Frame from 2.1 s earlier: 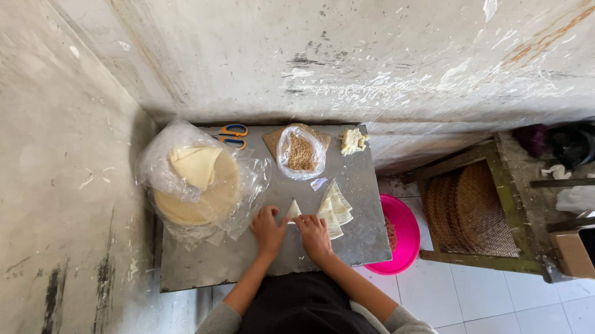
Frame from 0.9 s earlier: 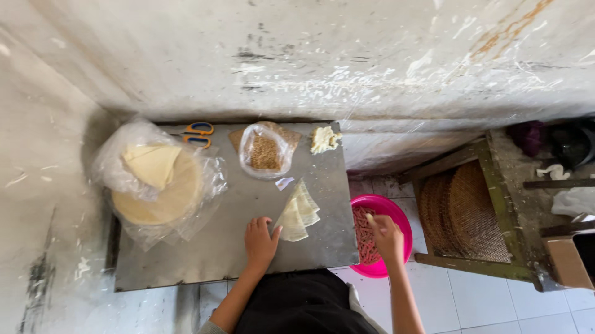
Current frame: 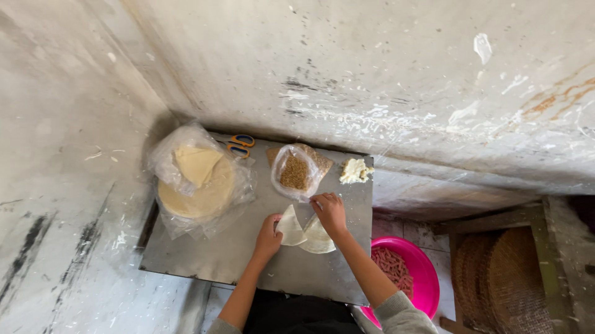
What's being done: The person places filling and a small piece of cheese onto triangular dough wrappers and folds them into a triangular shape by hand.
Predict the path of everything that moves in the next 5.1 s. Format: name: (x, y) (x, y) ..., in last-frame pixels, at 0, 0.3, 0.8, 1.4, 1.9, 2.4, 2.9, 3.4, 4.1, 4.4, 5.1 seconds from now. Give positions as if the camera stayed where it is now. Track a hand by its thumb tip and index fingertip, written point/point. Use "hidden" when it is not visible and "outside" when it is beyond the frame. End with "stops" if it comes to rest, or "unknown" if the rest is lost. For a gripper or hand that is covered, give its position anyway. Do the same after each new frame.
triangular dough wrapper: (290, 227) (286, 225) (282, 222) (281, 220) (276, 216) (273, 218) (281, 219) (282, 218) (282, 212) stops
small white plastic scoop: (307, 199) (302, 180) (302, 177) (301, 200) (285, 224) (295, 214) (306, 204) stops
left hand: (279, 233)/(280, 217) (278, 231)/(275, 215) (276, 229)/(274, 217) (273, 225)/(271, 216) (274, 228)/(271, 217) (273, 229)/(270, 217) (279, 234)/(275, 221) (276, 236)/(280, 228) (280, 225)/(279, 224) stops
right hand: (312, 203)/(313, 200) (308, 182)/(309, 181) (305, 180)/(308, 176) (305, 206)/(307, 204) (298, 225)/(297, 226) (301, 225)/(299, 223) (317, 215)/(318, 203) (295, 232)/(300, 225) (286, 232)/(288, 219) (285, 225)/(296, 216) (292, 228)/(294, 225)

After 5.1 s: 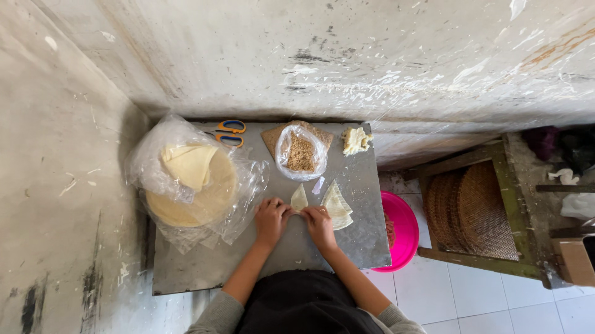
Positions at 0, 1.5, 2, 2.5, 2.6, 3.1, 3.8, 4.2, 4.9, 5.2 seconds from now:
triangular dough wrapper: (298, 201) (293, 195) (300, 195) (418, 234) hidden hidden hidden hidden hidden hidden
triangular dough wrapper: (337, 206) (337, 206) (337, 206) (338, 209) (336, 209) (304, 217) (295, 209) (291, 207) stops
small white plastic scoop: (318, 186) (318, 186) (318, 186) (318, 186) (318, 186) (317, 185) (301, 158) (303, 159) (312, 189) (296, 214)
left hand: (294, 212)/(289, 210) (279, 218)/(273, 209) (299, 222)/(292, 213) (320, 225)/(314, 223) (317, 224)/(312, 221) (276, 226)/(282, 214) (286, 215)/(275, 199) (284, 215)/(276, 202) (284, 216)/(278, 205) (284, 220)/(278, 205)
right hand: (303, 213)/(304, 210) (304, 196)/(299, 173) (301, 199)/(303, 188) (421, 228)/(424, 215) (401, 214)/(403, 204) (323, 184)/(317, 177) (305, 160)/(306, 156) (306, 157)/(306, 153) (316, 192)/(317, 188) (308, 214)/(303, 211)

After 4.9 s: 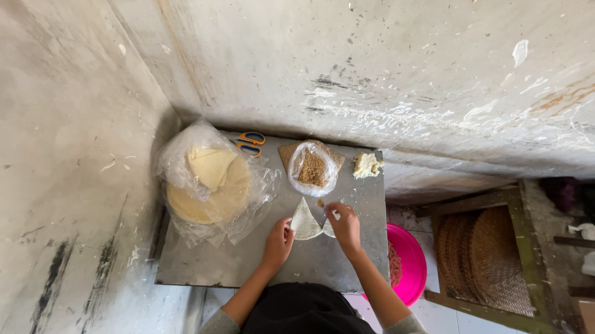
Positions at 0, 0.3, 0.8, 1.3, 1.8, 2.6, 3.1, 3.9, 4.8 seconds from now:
small white plastic scoop: (324, 206) (306, 228) (318, 224) (330, 220) (341, 221) stops
right hand: (327, 211)/(328, 207) (317, 232)/(312, 229) (319, 233)/(309, 224) (336, 224)/(339, 220) (316, 232)/(321, 223) (306, 225)/(309, 221) (304, 233)/(307, 227) (309, 232)/(307, 226) (308, 227)/(308, 225)

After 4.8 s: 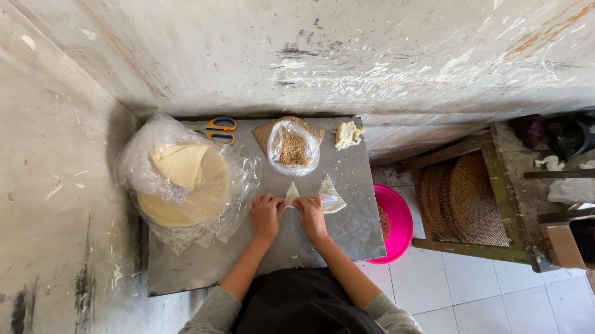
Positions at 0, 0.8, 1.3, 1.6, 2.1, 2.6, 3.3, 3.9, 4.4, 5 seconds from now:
triangular dough wrapper: (292, 197) (289, 197) (292, 193) (389, 202) hidden hidden hidden hidden hidden hidden
triangular dough wrapper: (330, 197) (330, 197) (330, 197) (330, 197) (326, 193) (297, 198) stops
small white plastic scoop: (328, 198) (328, 198) (328, 198) (328, 198) (331, 195) (302, 163) (302, 155) (300, 200) (300, 196) (319, 186)
left hand: (286, 205)/(282, 203) (263, 213)/(255, 205) (286, 219)/(279, 210) (310, 208)/(301, 202) (313, 202)/(307, 197) (285, 205)/(282, 197) (286, 207)/(277, 200) (288, 209)/(278, 198) (288, 210)/(279, 199) (290, 217)/(288, 205)
right hand: (296, 205)/(296, 203) (301, 199)/(295, 178) (297, 195)/(297, 181) (391, 203)/(395, 202) (333, 199)/(335, 192) (308, 159)/(308, 157) (307, 157)/(309, 153) (312, 203)/(305, 196) (314, 195)/(307, 190) (307, 202)/(315, 195)

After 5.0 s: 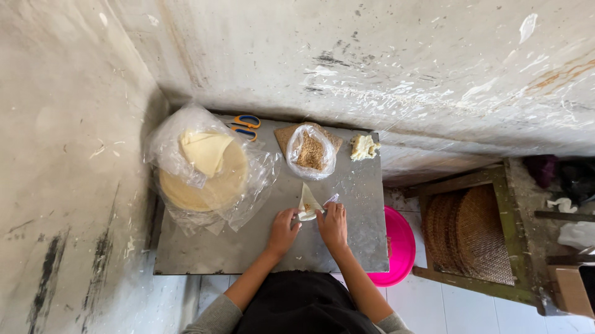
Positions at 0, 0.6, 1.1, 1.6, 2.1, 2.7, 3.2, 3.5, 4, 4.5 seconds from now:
triangular dough wrapper: (308, 203) (309, 201) (309, 198) (308, 197) (308, 197) (301, 215) (299, 197) (340, 206) hidden hidden
left hand: (300, 224)/(299, 212) (299, 213)/(301, 210) (299, 206)/(300, 204) (301, 206)/(296, 204) (300, 207)/(297, 205) (290, 221)/(280, 209) (264, 235)/(256, 227) (284, 225)/(282, 220) (286, 222)/(276, 216) (200, 198)/(192, 194)
right hand: (318, 211)/(326, 206) (309, 219)/(314, 208) (311, 207)/(312, 203) (310, 206)/(314, 203) (309, 208)/(308, 204) (313, 236)/(305, 217) (310, 205)/(301, 179) (335, 206)/(339, 194) (398, 211)/(397, 205) (235, 184)/(229, 176)

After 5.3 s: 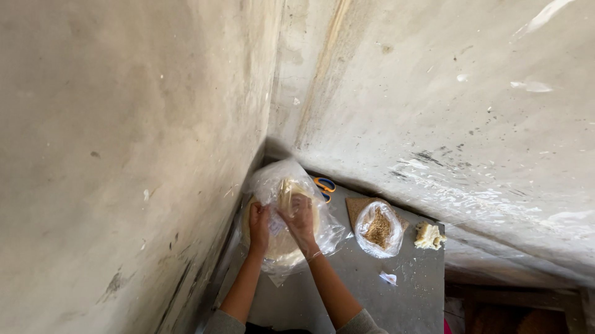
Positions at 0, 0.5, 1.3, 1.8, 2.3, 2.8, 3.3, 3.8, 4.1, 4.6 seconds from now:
small white plastic scoop: (389, 278) (389, 278) (389, 278) (389, 278) (389, 278) (389, 278) (389, 278) (389, 278) (390, 278) (386, 267)
stack of triangular dough wrappers: (294, 193) (298, 196) (322, 254) (360, 306) (364, 308) (362, 310) (352, 310) (333, 310) (341, 317) (460, 328)
triangular dough wrapper: hidden hidden hidden hidden (356, 307) (429, 304) hidden hidden hidden hidden
clear plastic wrapper bag: (275, 188) (278, 188) (280, 188) (283, 201) stops
left hand: (266, 206)/(266, 208) (272, 206)/(267, 201) (278, 208)/(261, 198) (333, 305)/(327, 292) (355, 313)/(353, 303) (358, 312)/(352, 307) (346, 314)/(344, 310) (373, 285)/(370, 272) (374, 274)/(374, 272) (371, 270)/(367, 262)
right hand: (278, 210)/(293, 196) (289, 207)/(294, 201) (336, 261)/(329, 256) outside/(360, 313) (367, 310)/(365, 303) (439, 316)/(439, 308) (374, 318)/(376, 311) (340, 295)/(344, 285) (343, 302)/(348, 287) (461, 331)/(467, 327)

